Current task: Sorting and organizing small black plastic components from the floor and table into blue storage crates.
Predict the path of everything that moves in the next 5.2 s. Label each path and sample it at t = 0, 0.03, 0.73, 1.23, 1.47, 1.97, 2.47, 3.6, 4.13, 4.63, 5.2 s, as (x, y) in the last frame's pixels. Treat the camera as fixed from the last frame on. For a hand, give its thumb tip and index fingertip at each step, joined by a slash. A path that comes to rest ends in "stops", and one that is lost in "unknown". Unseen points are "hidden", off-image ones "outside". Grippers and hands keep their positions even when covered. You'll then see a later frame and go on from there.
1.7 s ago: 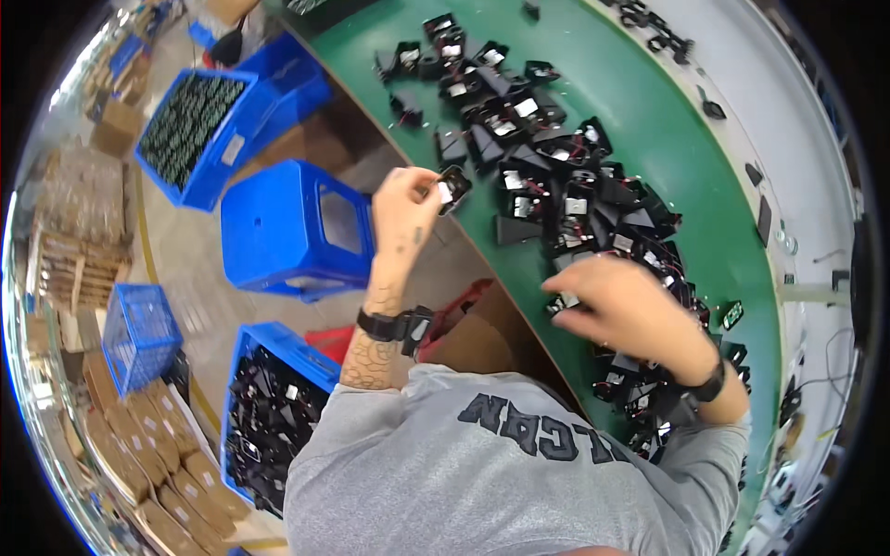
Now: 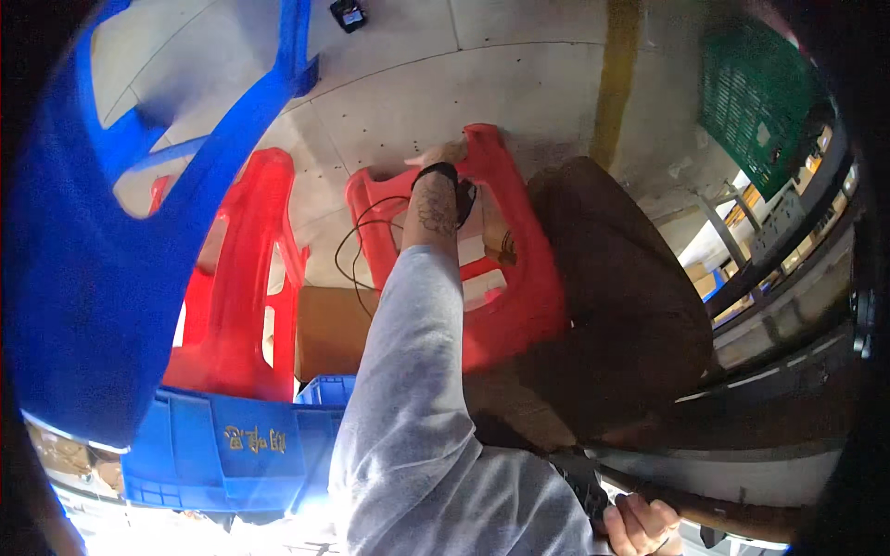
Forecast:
black plastic housing: (348, 14) (348, 14) (348, 14) (339, 21) (451, 25) outside outside (719, 552) (737, 537) (751, 542) (750, 534)
left hand: (457, 151)/(450, 150) (460, 152)/(452, 151) (430, 101)/(413, 83) (351, 16)/(324, 11) (477, 37)/outside unknown
right hand: (616, 519)/(610, 510) (614, 519)/(610, 510) (610, 513)/(608, 504) (599, 519)/(605, 504) (606, 504)/(605, 492) (608, 476)/(612, 484) (616, 541)/(615, 540) (661, 496)/(670, 486) (662, 491)/(669, 481) (662, 484)/(670, 474) (664, 482)/(671, 472)

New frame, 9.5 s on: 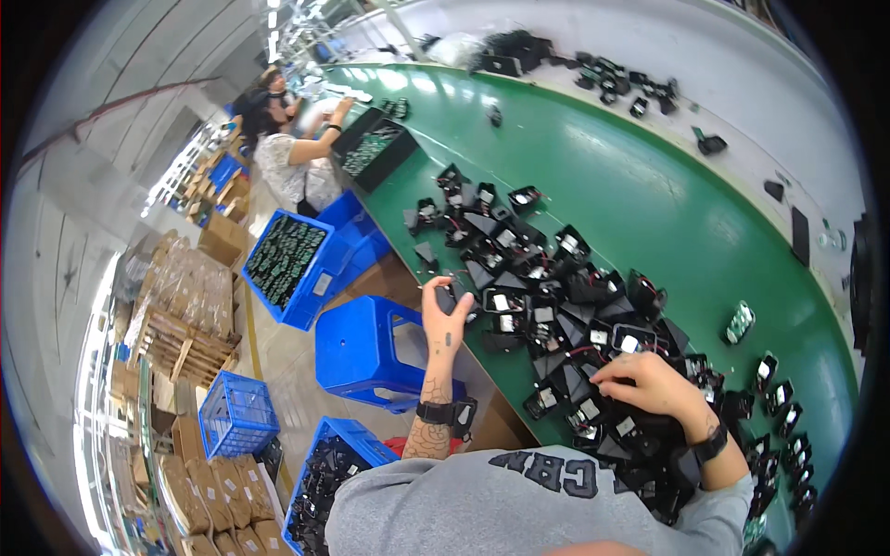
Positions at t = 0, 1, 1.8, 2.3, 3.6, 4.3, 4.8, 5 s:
black plastic housing: (451, 296) (435, 290) (403, 225) (404, 178) hidden hidden hidden hidden
black plastic housing with wires: hidden (758, 365) (758, 365) (758, 365) (758, 365) (788, 348) (504, 314) (417, 356)
left hand: (470, 297)/(448, 282) (452, 289)/(432, 275) (424, 227)/(398, 208) (408, 185)/(399, 169) (743, 346)/(769, 339) (776, 352)/(798, 331) (493, 326)/(503, 272) (413, 367)/(418, 328)
right hand: (606, 391)/(598, 382) (595, 388)/(586, 381) (611, 388)/(602, 380) (775, 346)/(764, 340) (763, 481)/(777, 459) (665, 534)/(686, 531) (674, 547)/(691, 540) (659, 546)/(680, 533)

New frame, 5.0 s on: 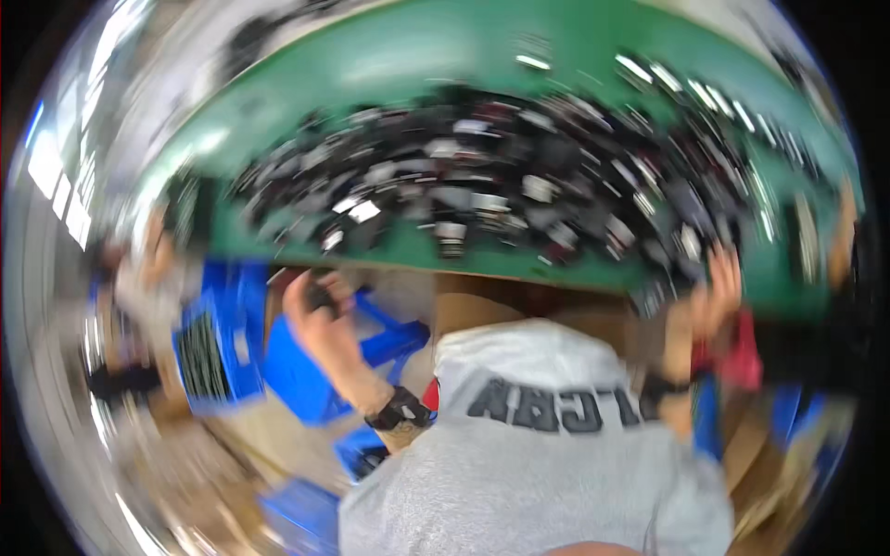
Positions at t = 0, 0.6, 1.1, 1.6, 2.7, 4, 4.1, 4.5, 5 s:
black plastic housing with wires: (323, 296) (424, 363) (535, 329) (544, 327) (427, 387) (451, 406) stops
left hand: (328, 310)/(308, 275) (440, 375)/(408, 342) (548, 353)/(553, 310) (541, 341)/(548, 304) (427, 380)/(426, 373) (461, 406)/(461, 401) (461, 405)/(459, 401) (462, 406)/(456, 402) (470, 407)/(456, 405)
right hand: (705, 280)/(712, 254) (651, 294)/(648, 283) (558, 338)/(558, 321) (573, 332)/(573, 326) (768, 246)/(778, 233) (773, 258)/(777, 254) (774, 258)/(777, 254) (777, 262)/(778, 260) (783, 264)/(784, 263)

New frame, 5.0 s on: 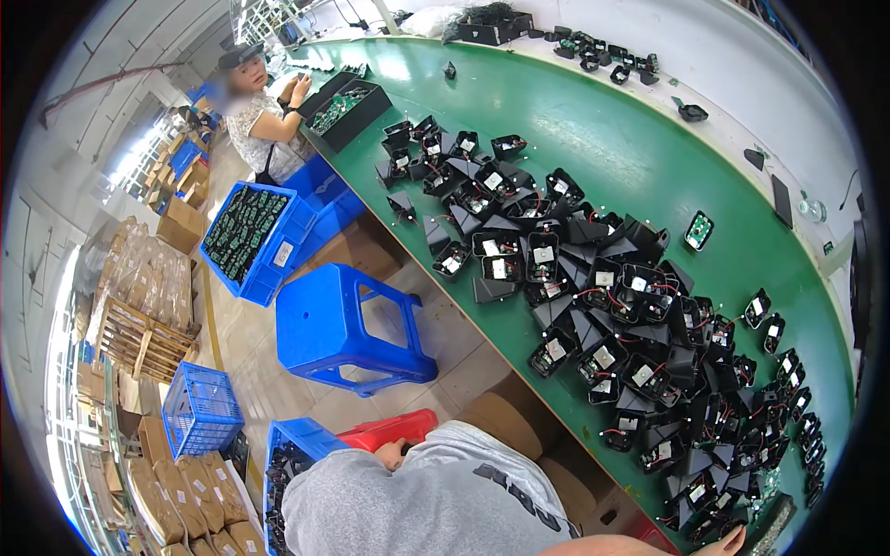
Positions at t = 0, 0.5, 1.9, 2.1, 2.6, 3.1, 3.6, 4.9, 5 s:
black plastic housing with wires: (405, 448) (391, 460) outside outside outside outside (332, 549) outside outside
left hand: (415, 457)/(404, 445) (396, 467)/(388, 456) outside outside outside outside (325, 548)/(328, 554) outside outside
right hand: (741, 526)/(742, 526) (747, 289)/(750, 263) (271, 382)/(267, 377) (268, 360)/(268, 357) (281, 333)/(283, 333) (303, 281)/(308, 284) (309, 320)/(316, 322) (345, 281)/(347, 269) (341, 282)/(343, 271)

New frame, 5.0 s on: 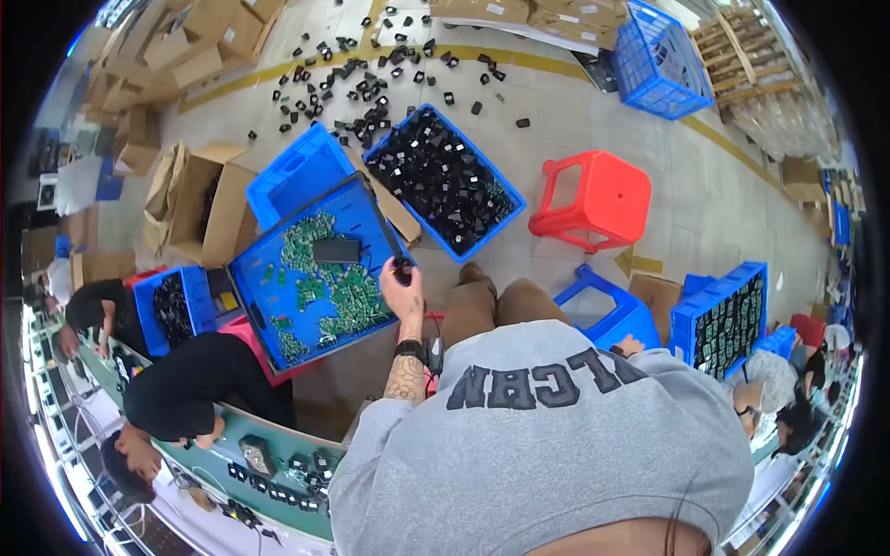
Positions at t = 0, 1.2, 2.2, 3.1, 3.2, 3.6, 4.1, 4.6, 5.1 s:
black plastic housing with wires: (402, 271) (458, 210) hidden hidden hidden hidden hidden hidden hidden
black plastic housing: (523, 122) (523, 122) (485, 105) (485, 174) (477, 170) hidden hidden hidden hidden
left hand: (411, 275)/(390, 266) (465, 226)/(464, 210) (488, 110)/(485, 103) (484, 181)/(484, 178) (472, 174)/(472, 171) (386, 209)/(366, 208) (395, 207)/(379, 196) (413, 190)/(391, 181) (357, 233)/(351, 227)
right hand: (611, 401)/(615, 403) (570, 326)/(573, 334) (552, 315)/(549, 317) (514, 233)/(514, 238) (512, 229)/(512, 231) (523, 205)/(526, 215) (541, 183)/(548, 191) (515, 195)/(530, 193) (502, 228)/(507, 221)

